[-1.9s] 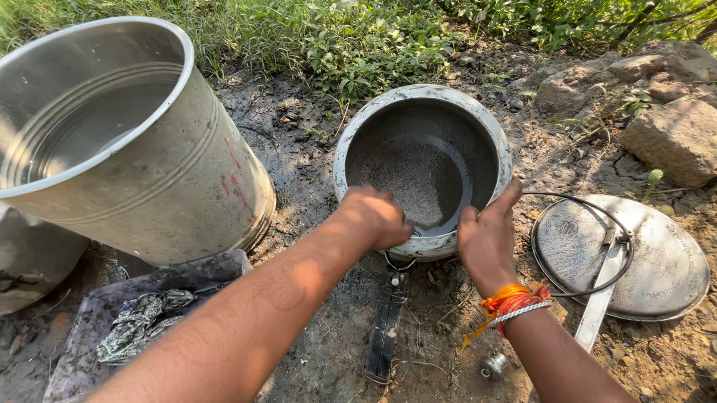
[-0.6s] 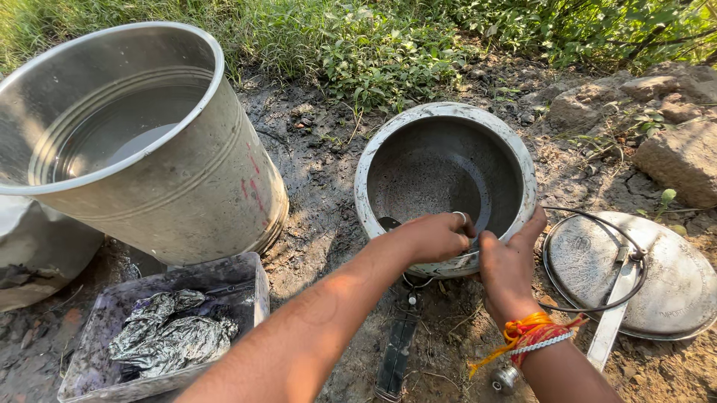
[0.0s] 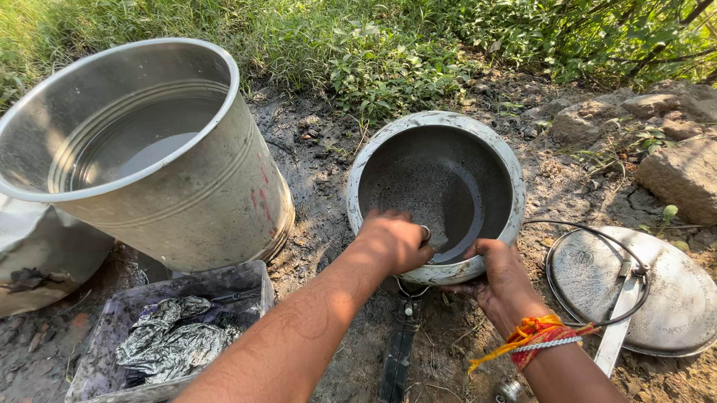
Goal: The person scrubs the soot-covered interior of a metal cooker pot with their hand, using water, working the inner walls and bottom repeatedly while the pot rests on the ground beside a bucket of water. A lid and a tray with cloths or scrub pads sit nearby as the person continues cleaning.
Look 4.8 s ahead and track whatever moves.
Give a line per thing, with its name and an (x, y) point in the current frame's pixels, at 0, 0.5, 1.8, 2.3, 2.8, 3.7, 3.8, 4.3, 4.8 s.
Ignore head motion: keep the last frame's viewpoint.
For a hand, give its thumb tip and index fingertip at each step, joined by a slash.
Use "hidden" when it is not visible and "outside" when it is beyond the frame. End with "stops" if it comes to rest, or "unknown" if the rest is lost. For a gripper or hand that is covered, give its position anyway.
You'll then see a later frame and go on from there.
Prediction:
metal pressure cooker pot: (435, 197) (448, 130) (442, 135) (416, 130) (435, 130) (410, 201) (411, 205) (438, 203) (441, 208)
left hand: (430, 252)/(422, 242) (426, 197)/(414, 184) (461, 202)/(448, 209) (385, 204)/(384, 188) (448, 211)/(457, 210) (423, 293)/(429, 270) (426, 297)/(429, 275) (472, 261)/(492, 245) (442, 269)/(442, 257)
right hand: (472, 248)/(473, 235) (487, 204)/(497, 179) (537, 137)/(539, 75) (516, 129)/(509, 59) (525, 128)/(524, 62) (475, 174)/(468, 138) (477, 183)/(475, 144) (499, 231)/(529, 170) (502, 235)/(531, 174)

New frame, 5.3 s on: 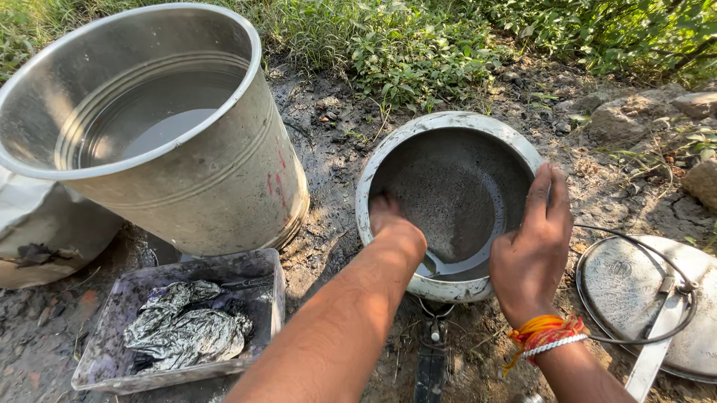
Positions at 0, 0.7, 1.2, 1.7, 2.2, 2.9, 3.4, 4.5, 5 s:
metal pressure cooker pot: (451, 205) (440, 196) (436, 193) (423, 196) (433, 194) (424, 194) stops
dark steel wool scrubber: hidden (413, 196) (428, 166) (413, 166) (459, 219) (440, 179) (466, 182) (466, 193) (476, 205)
left hand: (400, 250)/(403, 235) (433, 231)/(432, 207) (446, 199)/(434, 176) (432, 215)/(431, 197) (458, 234)/(450, 221) (444, 225)/(449, 211) (456, 225)/(468, 221) (467, 224)/(463, 203) (471, 239)/(472, 224)
right hand: (519, 231)/(548, 163) (502, 216)/(526, 147) (503, 212)/(520, 143) (495, 210)/(505, 143) (501, 200)/(509, 138) (496, 202)/(500, 139) stops

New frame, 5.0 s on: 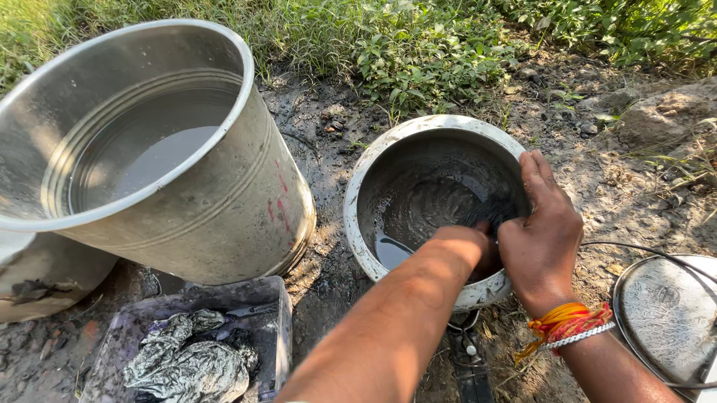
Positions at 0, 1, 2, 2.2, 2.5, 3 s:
metal pressure cooker pot: (439, 210) (441, 212) (441, 223) stops
dark steel wool scrubber: (494, 215) (479, 220) hidden hidden hidden hidden
left hand: (489, 252)/(490, 235) (481, 251)/(472, 230) (461, 289)/(443, 277) (490, 291)/(469, 282) (457, 292)/(438, 275) (406, 284)/(390, 261)
right hand: (525, 218)/(526, 152) (528, 219)/(529, 155) (522, 236)/(535, 164) (522, 238)/(534, 167) (521, 241)/(533, 167) (518, 243)/(532, 168)

